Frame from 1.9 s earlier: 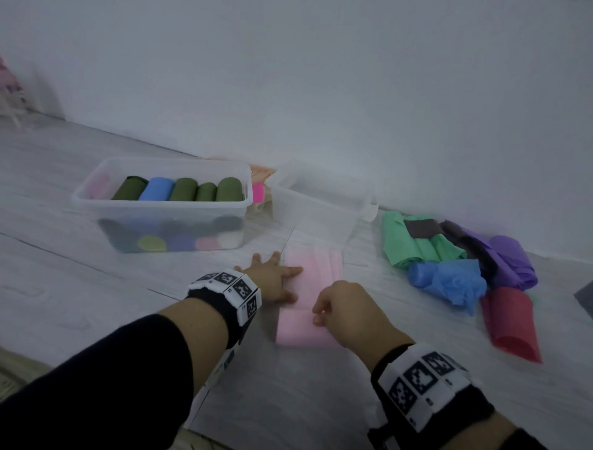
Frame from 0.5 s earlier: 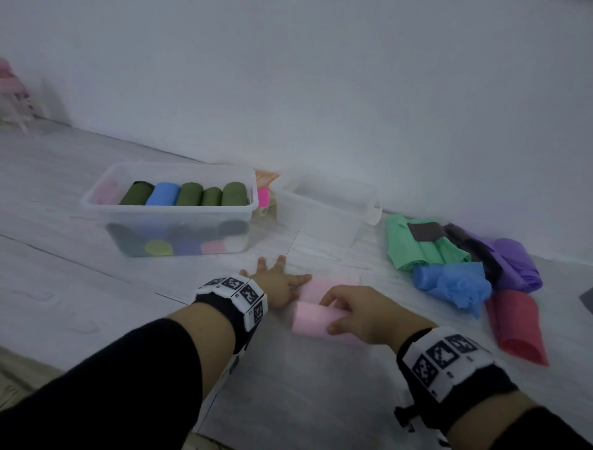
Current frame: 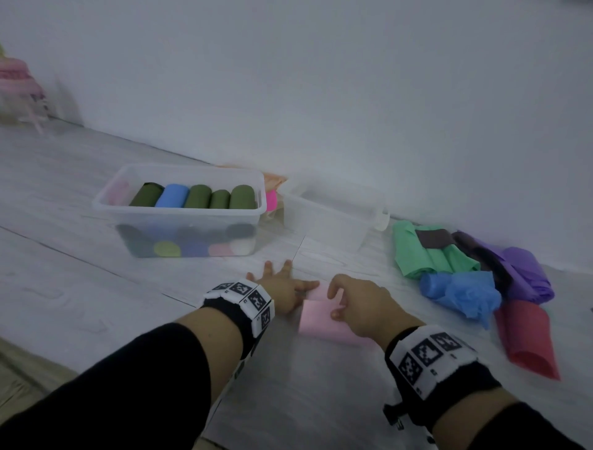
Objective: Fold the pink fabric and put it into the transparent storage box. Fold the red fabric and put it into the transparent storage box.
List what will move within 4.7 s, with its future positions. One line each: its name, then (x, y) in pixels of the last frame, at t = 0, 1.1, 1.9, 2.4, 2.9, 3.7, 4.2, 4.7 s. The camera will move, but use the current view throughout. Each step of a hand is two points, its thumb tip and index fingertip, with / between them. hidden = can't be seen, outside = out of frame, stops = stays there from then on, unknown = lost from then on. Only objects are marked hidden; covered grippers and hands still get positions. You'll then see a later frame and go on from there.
pink fabric: (324, 315) (319, 311) (123, 201) (219, 175) (238, 189) (241, 186) stops
red fabric: (527, 338) (527, 338) (527, 338) (527, 338) (527, 338) (527, 338) (527, 338) (526, 310)
left hand: (299, 295)/(316, 281) (315, 293)/(315, 307) (120, 162)/(114, 131) (168, 147)/(174, 154) (180, 192)/(195, 197) (187, 201)/(189, 206) (271, 203)/(276, 202) (398, 340)/(383, 300)
right hand: (330, 307)/(327, 299) (321, 303)/(318, 306) (114, 190)/(117, 206) (204, 167)/(226, 163) (236, 196)/(247, 193) (226, 193)/(252, 191) (291, 216)/(317, 205) (494, 324)/(513, 315)

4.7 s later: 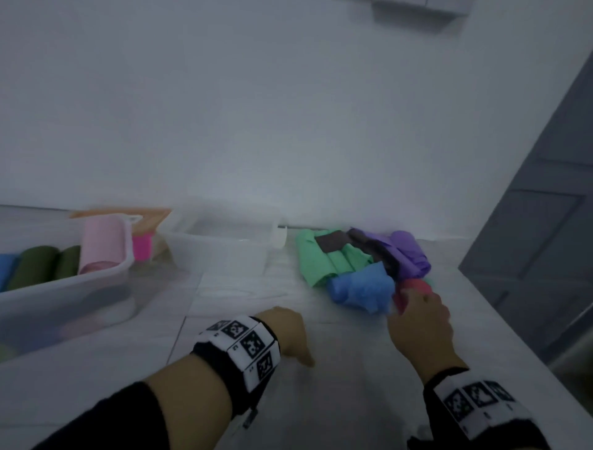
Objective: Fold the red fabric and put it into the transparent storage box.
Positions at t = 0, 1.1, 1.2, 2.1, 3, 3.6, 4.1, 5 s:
red fabric: (412, 290) (323, 310) (298, 315) (226, 293) (223, 314) (238, 329) (239, 334) (240, 323)
left hand: (315, 361)/(296, 320) (325, 334)/(319, 333) (297, 332)/(299, 330) (174, 196)/(196, 187) (227, 337)/(225, 337) (236, 361)/(228, 313) (237, 378)/(230, 313) (234, 383)/(236, 318)
right hand: (392, 313)/(404, 298) (316, 306)/(313, 299) (295, 304)/(288, 302) (257, 393)/(229, 367) (244, 389)/(219, 361) (271, 419)/(243, 395) (252, 446)/(239, 398) (234, 386)/(248, 367)

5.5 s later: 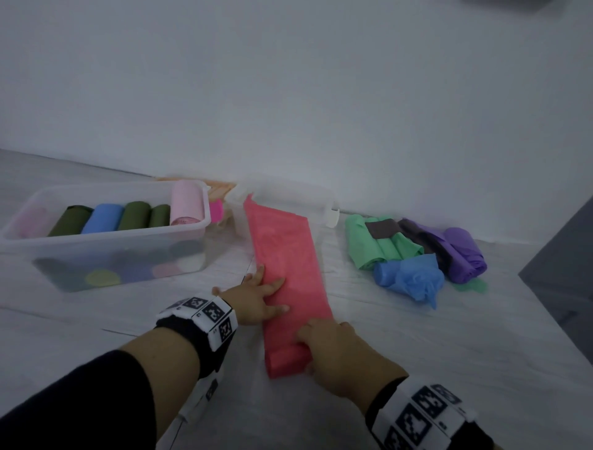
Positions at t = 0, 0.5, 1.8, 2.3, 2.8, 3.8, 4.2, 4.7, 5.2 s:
red fabric: (293, 286) (295, 295) (296, 300) (296, 302) (296, 309) (300, 309) (301, 310) (298, 311) (297, 307)
left hand: (289, 310)/(283, 277) (283, 327)/(283, 281) (287, 323)/(288, 284) (287, 304)/(284, 281) (282, 315)/(287, 282) (280, 310)/(285, 281) (283, 308)/(285, 281) (284, 314)/(286, 284) (284, 316)/(286, 283)
right hand: (305, 357)/(290, 333) (298, 355)/(302, 342) (299, 341)/(290, 341) (297, 369)/(286, 336) (292, 349)/(289, 337) (280, 363)/(292, 344) (294, 374)/(278, 341) (280, 347)/(282, 340) (277, 329)/(289, 330)

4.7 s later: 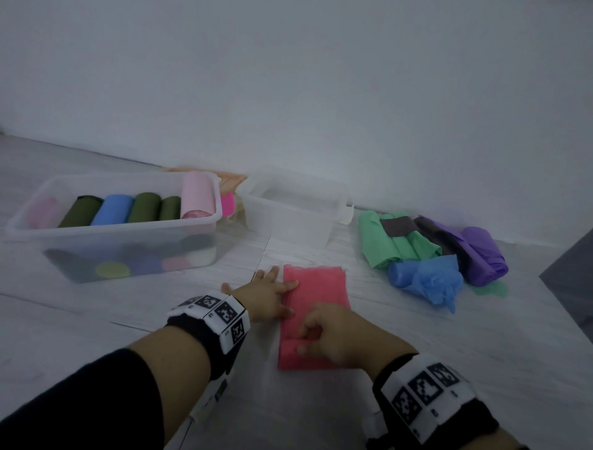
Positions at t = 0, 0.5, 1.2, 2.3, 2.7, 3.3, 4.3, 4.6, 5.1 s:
red fabric: (310, 311) (309, 306) (312, 329) (307, 320) (308, 313) (311, 305) (164, 267) (88, 229) (143, 187)
left hand: (295, 313)/(298, 281) (295, 315)/(298, 281) (294, 316)/(302, 286) (286, 305)/(302, 288) (285, 305)/(302, 287) (277, 309)/(271, 312) (170, 230)/(169, 218) (88, 191)/(92, 173) (121, 186)/(132, 181)
right hand: (292, 348)/(294, 341) (288, 329)/(301, 331) (302, 326)/(307, 332) (311, 308)/(306, 303) (310, 341)/(312, 303) (325, 316)/(325, 309) (166, 265)/(153, 264) (85, 233)/(89, 218) (147, 171)/(151, 175)

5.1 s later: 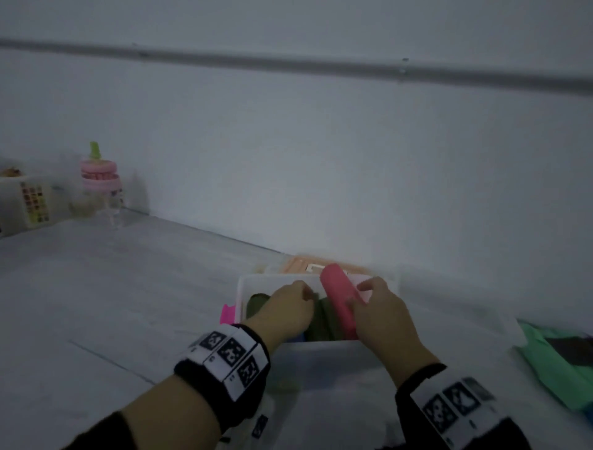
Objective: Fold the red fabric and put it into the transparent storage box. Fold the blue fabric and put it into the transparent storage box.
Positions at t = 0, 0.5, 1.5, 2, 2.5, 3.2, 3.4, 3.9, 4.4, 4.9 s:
red fabric: (342, 299) (336, 305) (344, 312) (341, 311) (345, 307) stops
blue fabric: outside outside outside outside outside outside outside (590, 417) outside outside
left hand: (312, 293)/(312, 285) (314, 312)/(330, 303) (333, 329)/(340, 301) (333, 329)/(339, 302) (326, 318)/(330, 311) outside/(578, 436) outside/(542, 424) outside/(537, 423) outside/(537, 422) outside
right hand: (350, 285)/(354, 289) (348, 314)/(349, 311) (340, 303)/(352, 294) (340, 293)/(356, 315) (400, 333)/(399, 312) outside outside outside outside outside

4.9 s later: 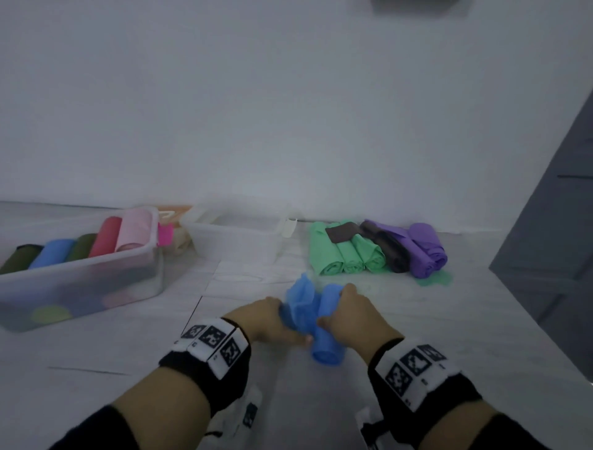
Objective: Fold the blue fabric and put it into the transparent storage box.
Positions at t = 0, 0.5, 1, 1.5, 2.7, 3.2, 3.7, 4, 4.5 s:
blue fabric: (315, 317) (284, 311) (242, 271) (253, 280) (253, 299) (254, 292) (252, 288) stops
left hand: (308, 340)/(288, 310) (260, 271)/(259, 272) (212, 131)/(217, 118) (240, 261)/(247, 251) (232, 359)/(248, 302) (232, 359)/(248, 303) (234, 359)/(248, 305) (243, 344)/(245, 301) (240, 354)/(243, 301)
right hand: (320, 316)/(338, 293) (312, 345)/(282, 318) (238, 365)/(235, 355) (244, 396)/(223, 362) (217, 449)/(204, 399) (217, 394)/(202, 382) (226, 406)/(208, 362) (224, 397)/(218, 367) (232, 408)/(233, 366)

